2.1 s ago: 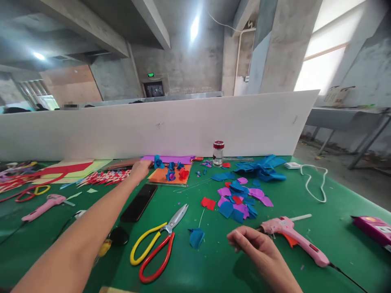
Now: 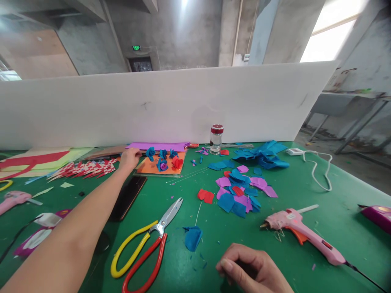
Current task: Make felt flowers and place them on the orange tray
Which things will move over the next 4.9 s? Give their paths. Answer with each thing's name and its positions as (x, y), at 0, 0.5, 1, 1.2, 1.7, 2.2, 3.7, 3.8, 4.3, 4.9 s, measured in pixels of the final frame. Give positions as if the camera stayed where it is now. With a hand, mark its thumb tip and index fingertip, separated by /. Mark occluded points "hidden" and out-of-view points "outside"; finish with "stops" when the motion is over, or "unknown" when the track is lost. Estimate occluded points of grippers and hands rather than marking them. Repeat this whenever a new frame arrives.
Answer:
large blue felt flower: (150, 153) (167, 160) (206, 229) (204, 230) (206, 225) (210, 225) (210, 228) (211, 229) (213, 231) (203, 214)
left hand: (140, 155)/(142, 156) (174, 178)/(172, 180) (211, 247)/(200, 262) (210, 250)/(204, 257) (211, 250)/(205, 254) (209, 251)/(203, 255) (215, 256)/(208, 250) (216, 257)/(208, 253) (214, 257)/(209, 255) (199, 234)/(197, 237)

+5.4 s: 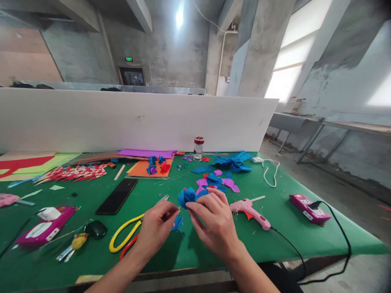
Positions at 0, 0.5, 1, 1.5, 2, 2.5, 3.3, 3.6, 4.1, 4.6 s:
large blue felt flower: (187, 198) (185, 198) (175, 210) (175, 213) (177, 215) (175, 213) (176, 215) (175, 214) (180, 220) (182, 220)
left hand: (180, 211)/(179, 217) (180, 211)/(178, 218) (173, 210)/(173, 219) (175, 213)/(176, 215) (176, 216)/(181, 221) (173, 214)/(173, 220) (174, 217)/(177, 215) (173, 216)/(177, 215) (178, 220)/(184, 220) (178, 220)/(181, 225)
right hand: (192, 209)/(186, 207) (192, 209)/(188, 210) (210, 195)/(204, 199) (194, 201)/(188, 209) (192, 204)/(188, 212) (188, 212)/(190, 215) (189, 212)/(187, 220) (188, 216)/(188, 221) (192, 207)/(189, 213) (192, 212)/(197, 222)

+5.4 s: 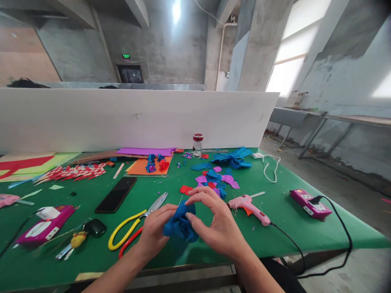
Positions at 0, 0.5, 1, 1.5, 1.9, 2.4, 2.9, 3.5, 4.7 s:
large blue felt flower: (181, 222) (180, 222) (181, 225) (183, 231) (184, 229) (182, 222) (182, 213) (182, 203) (186, 204)
right hand: (192, 217)/(187, 208) (188, 217)/(186, 217) (194, 209)/(194, 216) (191, 215)/(188, 219) (191, 209)/(193, 218) (193, 204)/(196, 215) (201, 193)/(193, 204) (180, 218)/(179, 216) (194, 214)/(191, 223)

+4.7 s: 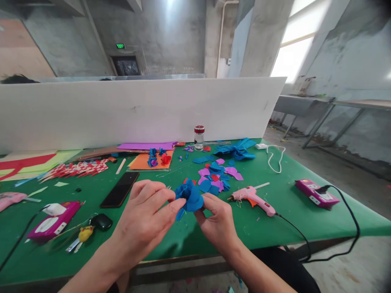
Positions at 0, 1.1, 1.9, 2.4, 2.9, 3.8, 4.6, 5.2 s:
left hand: (173, 207)/(185, 203) (176, 207)/(186, 208) (173, 200)/(181, 195) (172, 203)/(180, 204) (167, 204)/(167, 212) (176, 200)/(178, 202) (174, 201)/(178, 203) (178, 201)/(182, 203)
right hand: (197, 208)/(195, 217) (195, 208)/(192, 218) (192, 207)/(190, 209) (193, 208)/(188, 213) (193, 207)/(188, 213) (195, 209)/(193, 218) (198, 209)/(193, 217) (200, 207)/(197, 217)

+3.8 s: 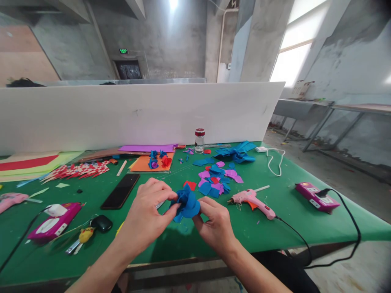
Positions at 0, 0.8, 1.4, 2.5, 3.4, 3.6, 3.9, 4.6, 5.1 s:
large blue felt flower: (186, 203) (187, 204) (190, 201) (188, 202) (199, 204) (190, 212) (185, 250) stops
left hand: (177, 201)/(178, 203) (175, 202)/(179, 204) (178, 202)/(183, 204) (184, 199)/(182, 204) (163, 202)/(169, 202) (166, 207)/(181, 208) (163, 235)/(173, 247) (168, 243)/(183, 250) (174, 241)/(177, 254)
right hand: (195, 211)/(193, 220) (198, 211)/(193, 219) (200, 209)/(197, 219) (198, 211)/(194, 219) (200, 206)/(198, 215) (196, 212)/(192, 221) (196, 233)/(199, 250) (193, 234)/(193, 250) (194, 237)/(196, 252)

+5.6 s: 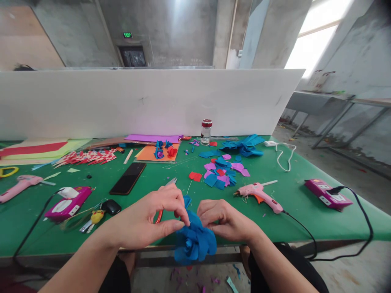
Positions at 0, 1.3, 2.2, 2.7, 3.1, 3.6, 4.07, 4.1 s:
large blue felt flower: (195, 238) (198, 239) (209, 191) (207, 189) (207, 178) (200, 185) (198, 193) (198, 193)
left hand: (183, 223)/(188, 230) (181, 231)/(188, 234) (172, 184)/(172, 195) (167, 182)/(172, 189) (183, 182)/(185, 184) (182, 175)/(181, 192) (188, 184)/(182, 198) (188, 184)/(183, 199)
right hand: (201, 230)/(208, 242) (204, 234)/(209, 244) (209, 194)/(208, 201) (210, 190)/(209, 200) (205, 186)/(201, 187) (200, 193)/(199, 201) (205, 197)/(199, 205) (205, 197)/(200, 206)

